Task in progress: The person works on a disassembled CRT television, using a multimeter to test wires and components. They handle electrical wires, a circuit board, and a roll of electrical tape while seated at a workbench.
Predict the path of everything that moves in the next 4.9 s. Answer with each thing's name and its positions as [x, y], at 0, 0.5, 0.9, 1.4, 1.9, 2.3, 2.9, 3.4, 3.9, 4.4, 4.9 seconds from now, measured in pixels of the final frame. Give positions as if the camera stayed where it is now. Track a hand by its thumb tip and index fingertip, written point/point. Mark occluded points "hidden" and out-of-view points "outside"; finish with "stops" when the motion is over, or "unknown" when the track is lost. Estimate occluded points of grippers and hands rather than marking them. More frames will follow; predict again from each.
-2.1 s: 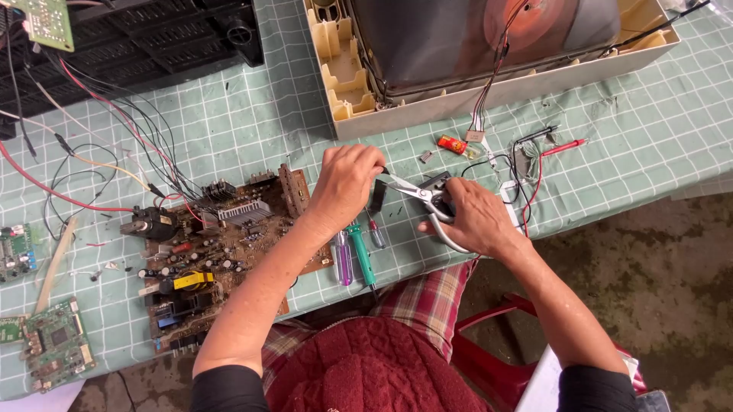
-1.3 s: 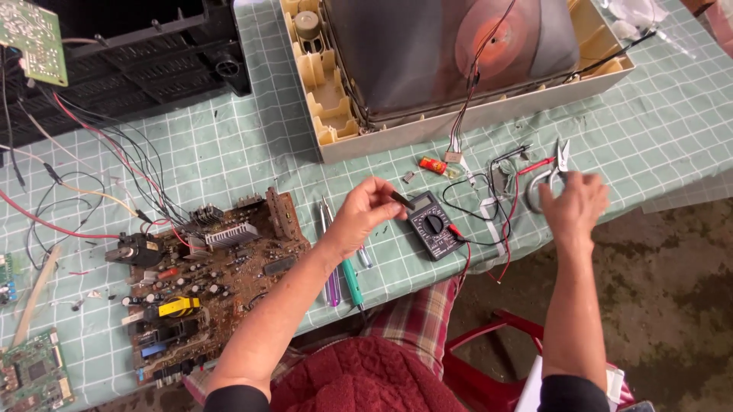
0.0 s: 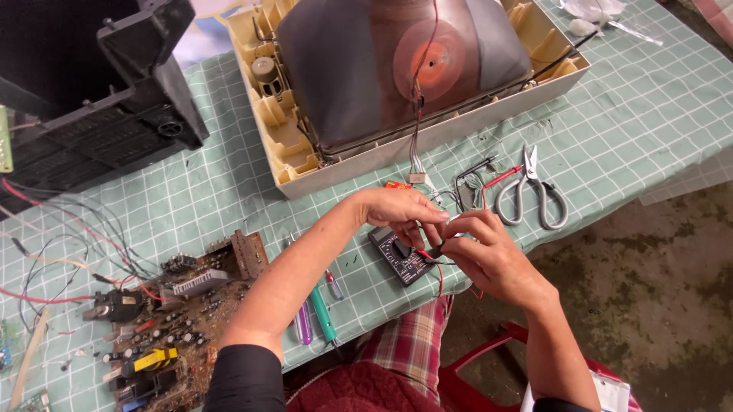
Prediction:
short strip of black tape: [436, 251] [447, 244] [460, 184] [421, 93] [433, 79] [408, 94] [400, 102] [403, 110] [405, 112] [406, 109] [388, 105]
wire bundle with white connector: [418, 101] [418, 99] [408, 105] [375, 101] [375, 105] [388, 108] [383, 105] stops
left hand: [450, 216]/[450, 236] [422, 107]/[408, 99] [408, 109]/[404, 106] [378, 112]/[384, 99] [378, 111]/[386, 88] [391, 115]/[394, 94] [390, 107]/[390, 90] [400, 114]/[398, 86] [402, 115]/[401, 95] [398, 114]/[398, 96] [406, 116]/[400, 103]
right hand: [447, 250]/[443, 253] [450, 250]/[451, 248] [462, 190]/[459, 181] [423, 98]/[407, 91] [433, 88]/[407, 79] [412, 98]/[402, 89] [405, 105]/[400, 101] [404, 113]/[398, 106] [406, 113]/[401, 107] [413, 95]/[410, 90] [389, 98]/[399, 99]

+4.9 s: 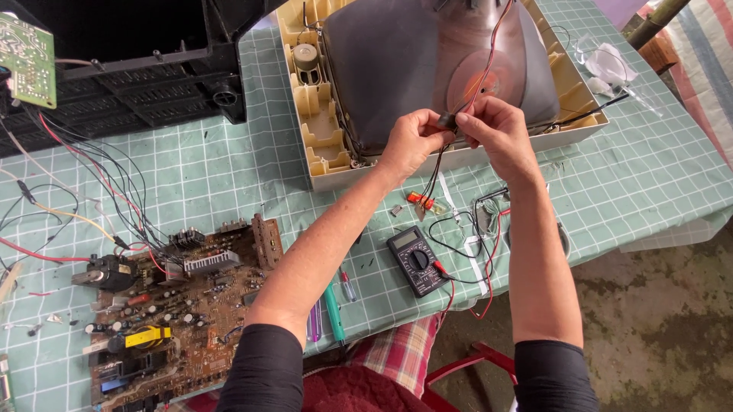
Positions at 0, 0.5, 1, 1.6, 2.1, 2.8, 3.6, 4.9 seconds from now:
short strip of black tape: [447, 121] [453, 119] [459, 116] [460, 121] [463, 124] [458, 123] stops
left hand: [459, 136]/[455, 122] [450, 129]/[450, 115] [459, 124]/[457, 110] [458, 118]/[460, 121] [459, 115]/[460, 124] [467, 133]/[464, 122] [453, 117]/[449, 115] [467, 131]/[461, 121]
right hand: [455, 116]/[462, 118] [457, 110]/[465, 116] [467, 119]/[461, 118] [470, 122]/[463, 116] [471, 128]/[467, 116] [464, 120]/[465, 126] [462, 117]/[457, 106] [489, 115]/[481, 109]

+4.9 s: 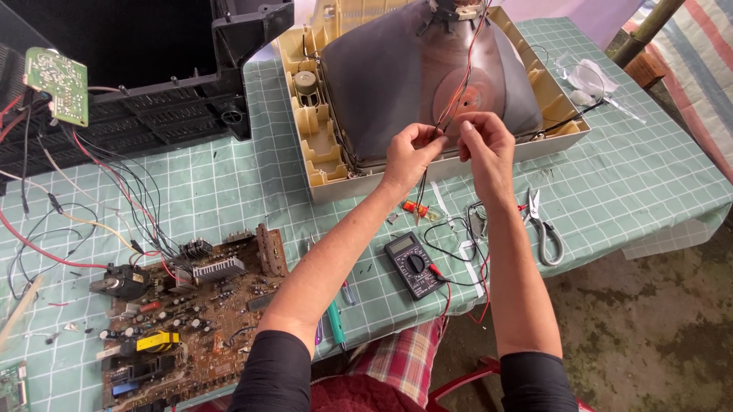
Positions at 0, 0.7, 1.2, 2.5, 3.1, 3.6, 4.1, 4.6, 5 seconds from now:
roll of black electrical tape: hidden hidden hidden [354, 231] [339, 289] [345, 292] [352, 288] [359, 282] [358, 280]
left hand: [449, 139]/[444, 131] [434, 133]/[434, 126] [435, 127]/[438, 128] [320, 322]/[322, 319] [334, 282]/[337, 268] [346, 299]/[343, 273] [345, 301]/[346, 289] [356, 302]/[347, 286] [353, 295]/[346, 283]
right hand: [465, 122]/[458, 118] [449, 113]/[446, 113] [458, 121]/[447, 123] [352, 241]/[364, 225] [351, 318]/[361, 301] [354, 314]/[351, 312] [361, 310]/[358, 304] [363, 304]/[364, 296] [361, 302]/[360, 295]

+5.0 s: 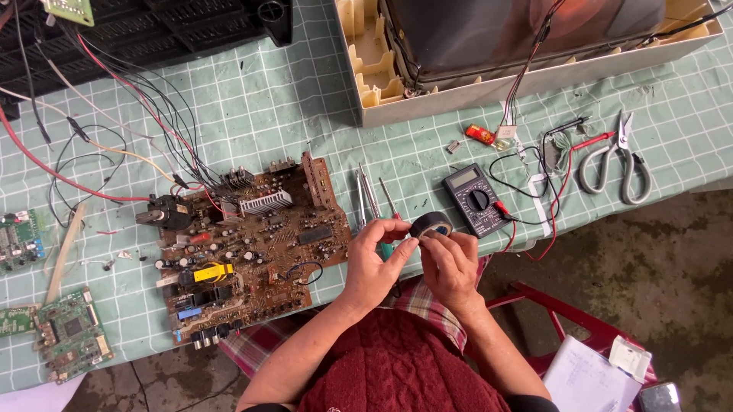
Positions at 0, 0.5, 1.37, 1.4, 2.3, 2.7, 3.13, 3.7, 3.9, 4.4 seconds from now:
roll of black electrical tape: [431, 227] [427, 225] [428, 215] [428, 216] [430, 207] [433, 209] [424, 216] [423, 206] [424, 194] [417, 181]
left hand: [418, 239]/[409, 226] [407, 232]/[407, 231] [411, 207]/[408, 203] [411, 207]/[409, 205] [391, 209]/[396, 191] [391, 225]/[411, 209] [414, 224]/[418, 211] [411, 222]/[415, 221] [407, 225]/[412, 222] [410, 194]/[413, 193]
right hand: [422, 244]/[422, 237] [423, 245]/[418, 235] [420, 232]/[416, 222] [420, 232]/[416, 223] [418, 223]/[425, 212] [422, 227]/[429, 215] [422, 232]/[425, 220] [411, 221]/[419, 207] [412, 209]/[421, 193] [400, 196]/[405, 181]

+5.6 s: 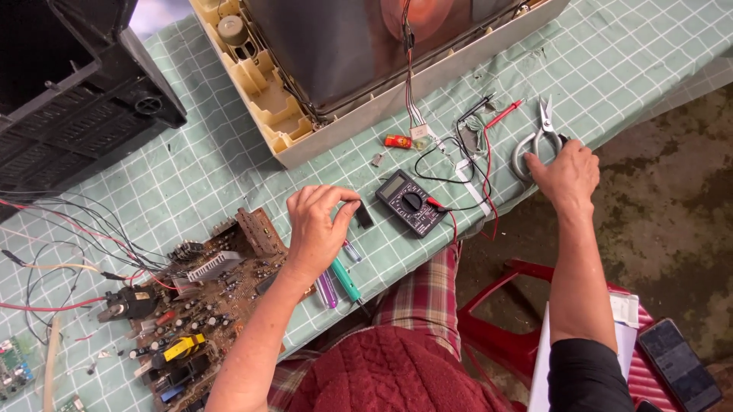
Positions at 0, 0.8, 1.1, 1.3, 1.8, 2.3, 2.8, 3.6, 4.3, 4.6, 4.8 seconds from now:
grey-handled metal scissors: [545, 136] [423, 218] [398, 219] [392, 218] [402, 212] [538, 125] [547, 122] stops
short strip of black tape: hidden hidden hidden hidden [345, 200] [350, 208] [370, 201] [452, 254] [479, 224] [470, 213] [466, 189]
left hand: [358, 203]/[359, 202] [355, 207]/[354, 201] [357, 209]/[355, 203] [358, 210]/[356, 204] [354, 205]/[352, 199] [352, 209]/[352, 197] [377, 211]/[375, 189] [428, 176]/[434, 159] [411, 43]/[405, 38] [409, 36]/[405, 34] [395, 33]/[389, 29]
right hand: [527, 158]/[566, 154] [428, 243]/[441, 210] [409, 244]/[427, 210] [401, 241]/[420, 208] [408, 234]/[425, 208] [518, 146]/[549, 142] [458, 177]/[458, 149] [465, 255]/[453, 251] [482, 223]/[475, 222] [478, 209]/[469, 207] [470, 184]/[465, 179]

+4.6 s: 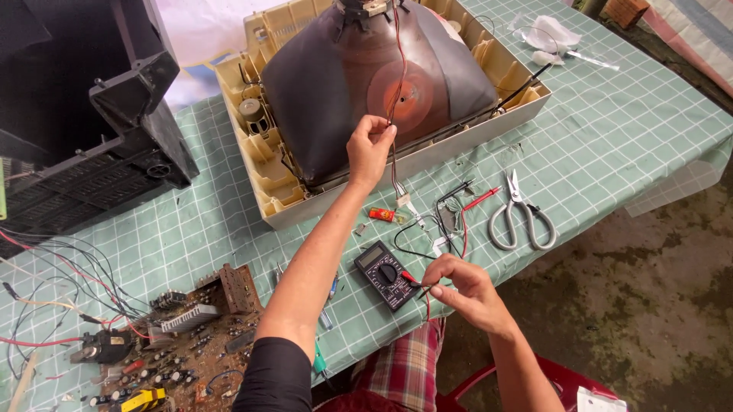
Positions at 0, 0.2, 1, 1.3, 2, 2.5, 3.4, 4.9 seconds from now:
short strip of black tape: [425, 291] [424, 267] [379, 125] [358, 106] [370, 126] [383, 128] [412, 124] [380, 143]
wire bundle with white connector: [391, 126] [377, 129] [352, 123] [350, 116] [357, 124] [371, 126] [391, 140] [369, 139]
left hand: [391, 128]/[387, 125] [378, 125]/[373, 122] [346, 120]/[356, 97] [353, 129]/[351, 100] [358, 128]/[357, 105] [361, 122]/[369, 110] [374, 145]/[380, 136] [367, 143]/[366, 124]
right hand: [432, 288]/[425, 285] [428, 263]/[424, 257] [385, 115]/[377, 98] [362, 96]/[356, 87] [366, 119]/[368, 119] [377, 121]/[382, 120] [417, 116]/[417, 117] [376, 137]/[385, 137]

